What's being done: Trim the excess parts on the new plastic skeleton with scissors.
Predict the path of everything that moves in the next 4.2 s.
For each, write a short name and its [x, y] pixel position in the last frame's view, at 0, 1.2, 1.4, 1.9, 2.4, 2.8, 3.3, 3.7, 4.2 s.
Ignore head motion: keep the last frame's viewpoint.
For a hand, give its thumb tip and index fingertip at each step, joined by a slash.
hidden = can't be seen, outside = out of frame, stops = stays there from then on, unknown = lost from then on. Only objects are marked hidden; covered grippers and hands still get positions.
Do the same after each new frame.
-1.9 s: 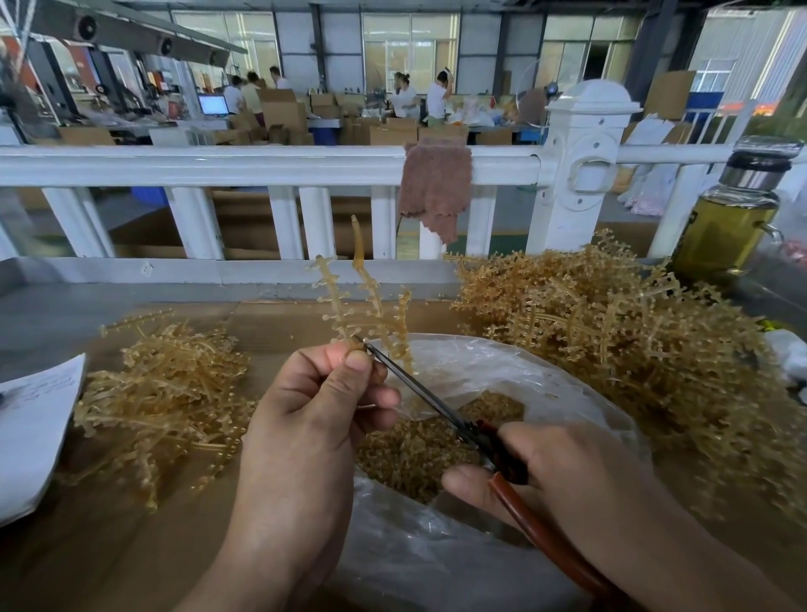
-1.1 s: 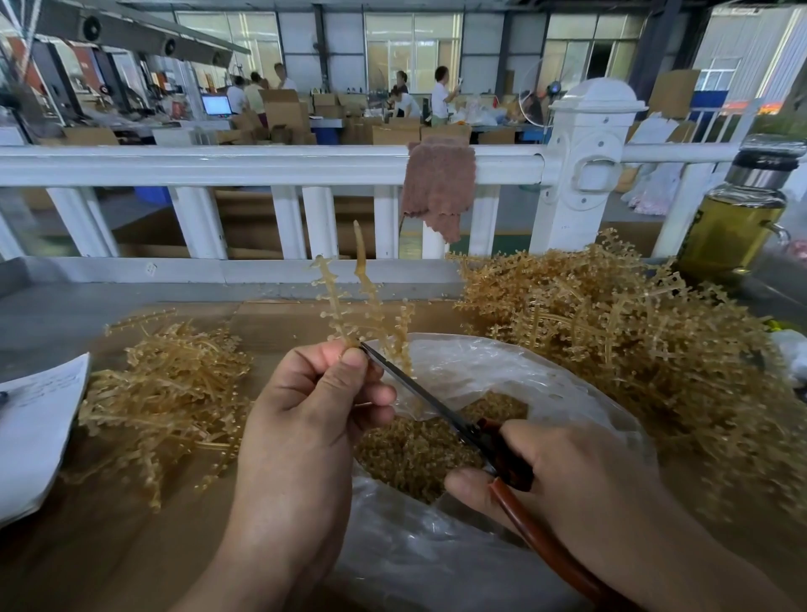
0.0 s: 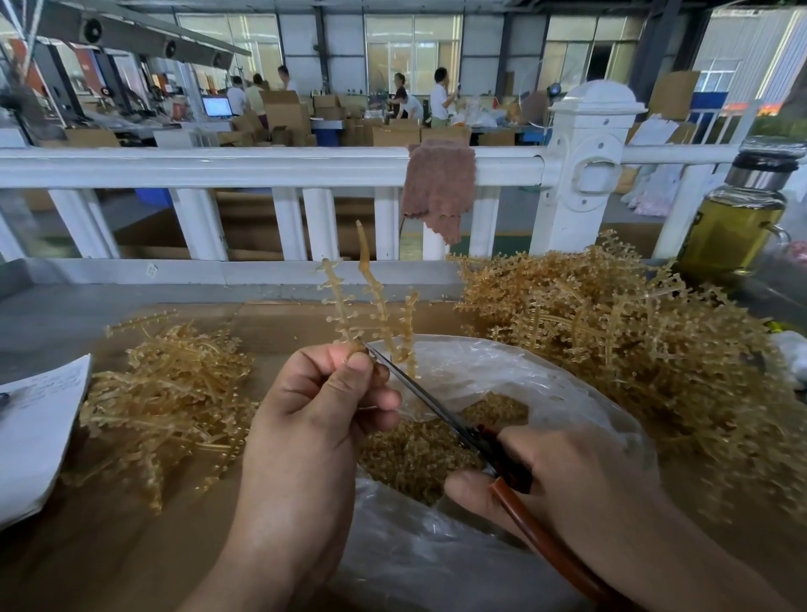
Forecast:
amber branched plastic skeleton: [378, 318] [384, 335] [388, 325] [386, 326] [384, 325] [383, 323] [374, 321] [368, 346] [380, 333]
left hand: [366, 355]/[370, 371] [354, 357]/[347, 371] [345, 355]/[350, 365] [347, 357]/[350, 372] [343, 353]/[349, 367] [343, 351]/[349, 367] [333, 350]/[342, 361] [359, 371]/[355, 370] [346, 353]/[349, 371]
right hand: [466, 503]/[499, 481] [480, 507]/[534, 479] [454, 503]/[521, 488] [438, 492]/[496, 489] [446, 500]/[516, 496] [443, 504]/[514, 499] [448, 498]/[504, 495] [451, 500]/[510, 495] [452, 497]/[516, 487]

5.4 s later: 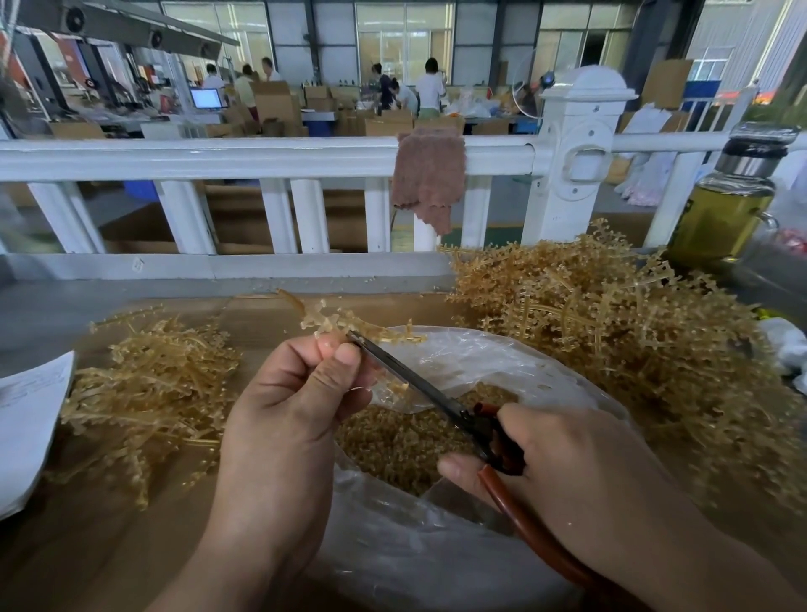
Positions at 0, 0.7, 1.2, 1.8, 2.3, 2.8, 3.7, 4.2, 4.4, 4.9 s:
amber branched plastic skeleton: [356, 333] [361, 331] [375, 329] [378, 331] [376, 342] [377, 381] [386, 388] [390, 404] [389, 406] [390, 411]
left hand: [359, 344]/[355, 364] [343, 349]/[352, 366] [357, 342]/[356, 372] [360, 345]/[353, 376] [335, 343]/[347, 360] [321, 339]/[339, 351] [333, 341]/[346, 358] [346, 350]/[360, 359] stops
right hand: [443, 481]/[520, 468] [459, 497]/[524, 476] [441, 481]/[512, 473] [437, 484]/[504, 478] [437, 491]/[520, 482] [428, 486]/[502, 484] [434, 482]/[497, 467] [448, 476]/[523, 469] [453, 485]/[528, 474] [459, 497]/[525, 472]

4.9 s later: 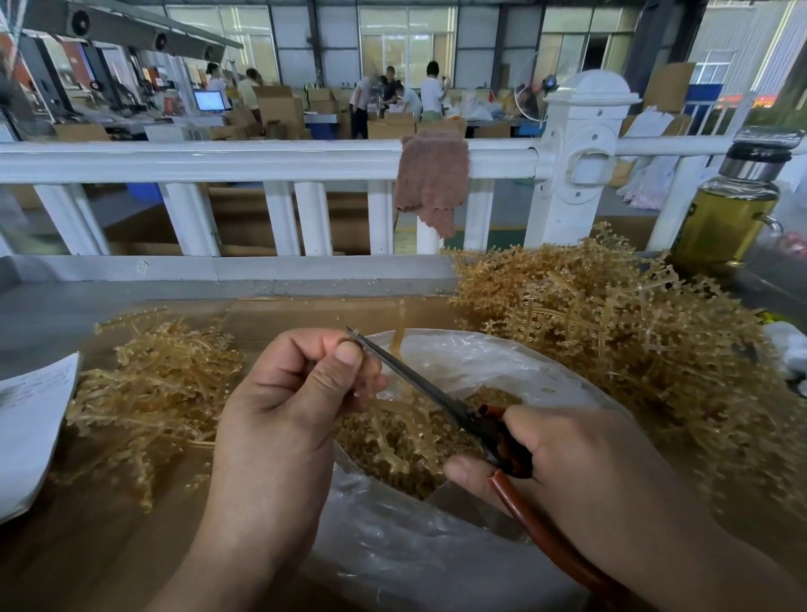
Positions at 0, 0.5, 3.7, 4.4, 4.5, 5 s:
scissors with red-brown handles: [484, 430] [488, 418] [538, 375] [506, 422] [502, 425] [501, 440]
amber branched plastic skeleton: [397, 414] [389, 410] [367, 372] [359, 372] [361, 379] [363, 398]
left hand: [348, 349]/[363, 358] [339, 341]/[351, 355] [385, 363]/[373, 351] [368, 380]/[357, 361] [369, 377]/[364, 364] [371, 394]/[370, 377]
right hand: [468, 501]/[532, 476] [455, 454]/[499, 459] [483, 400]/[506, 404] [465, 471]/[526, 458] [463, 479]/[516, 460] [476, 503]/[510, 469]

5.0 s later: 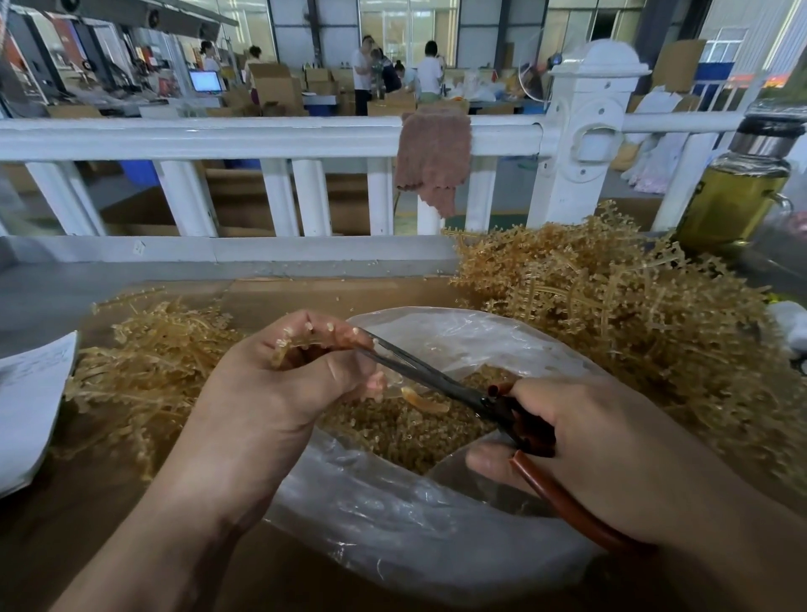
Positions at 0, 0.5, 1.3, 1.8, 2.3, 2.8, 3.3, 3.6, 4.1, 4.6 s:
amber branched plastic skeleton: [363, 370] [368, 362] [370, 361] [370, 364] [370, 367] [367, 361] [369, 360] stops
left hand: [371, 365]/[371, 349] [372, 360]/[367, 347] [373, 361]/[371, 350] [373, 360]/[371, 349] [373, 364]/[372, 353] [366, 361]/[362, 351] [372, 360]/[367, 347] [367, 362]/[367, 346] [370, 363]/[364, 348] [375, 346]/[362, 343]
right hand: [477, 472]/[511, 442] [481, 471]/[512, 438] [468, 461]/[518, 434] [487, 472]/[507, 430] [488, 476]/[533, 448] [475, 473]/[536, 446] [477, 465]/[553, 451] [475, 463]/[549, 448] [477, 458]/[559, 448] [492, 453]/[555, 445]

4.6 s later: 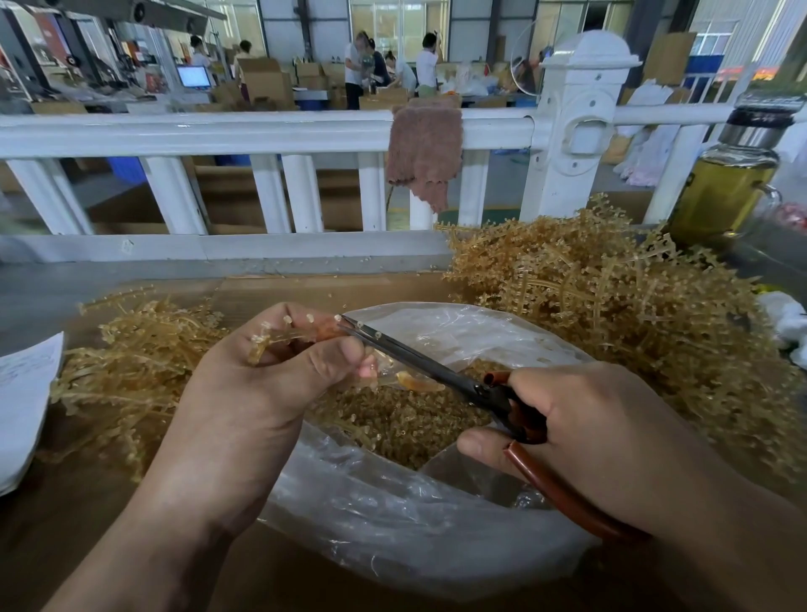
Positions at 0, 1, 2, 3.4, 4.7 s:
amber branched plastic skeleton: [357, 353] [356, 365] [364, 369] [370, 377] [373, 376]
left hand: [360, 345]/[349, 341] [355, 363]/[351, 352] [348, 339]/[358, 354] [355, 339]/[360, 364] [347, 327]/[359, 356]
right hand: [478, 451]/[544, 441] [458, 448]/[524, 443] [472, 451]/[540, 440] [469, 439]/[485, 413] [466, 446]/[530, 443]

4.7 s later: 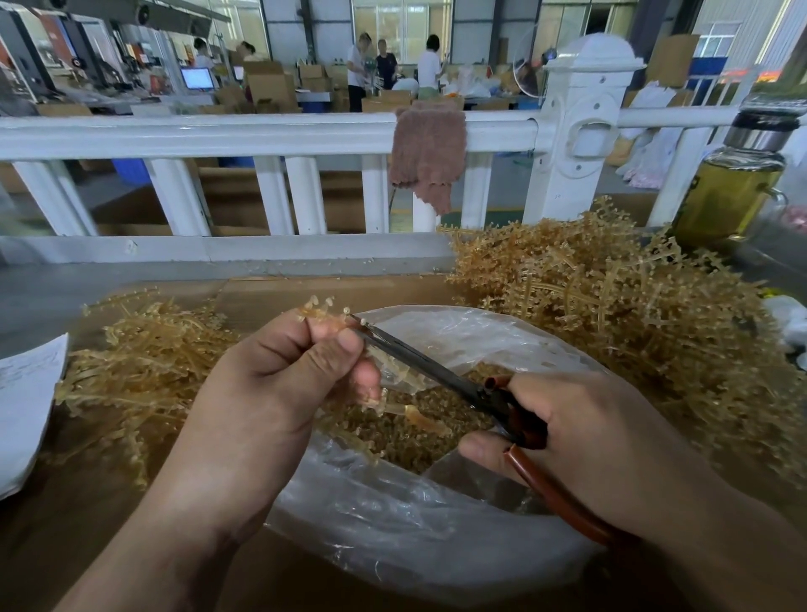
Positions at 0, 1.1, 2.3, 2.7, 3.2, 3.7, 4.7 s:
amber branched plastic skeleton: [376, 381] [378, 382] [375, 394] [375, 393] [375, 400] [388, 401] [389, 403]
left hand: [351, 332]/[362, 360] [342, 327]/[360, 363] [347, 330]/[356, 357] [340, 326]/[353, 352] [347, 326]/[346, 347] [349, 333]/[357, 349] [345, 333]/[356, 358]
right hand: [469, 452]/[534, 449] [474, 457]/[540, 446] [472, 450]/[542, 443] [464, 448]/[536, 447] [458, 445]/[509, 436] [464, 440]/[525, 443] [469, 436]/[530, 448]

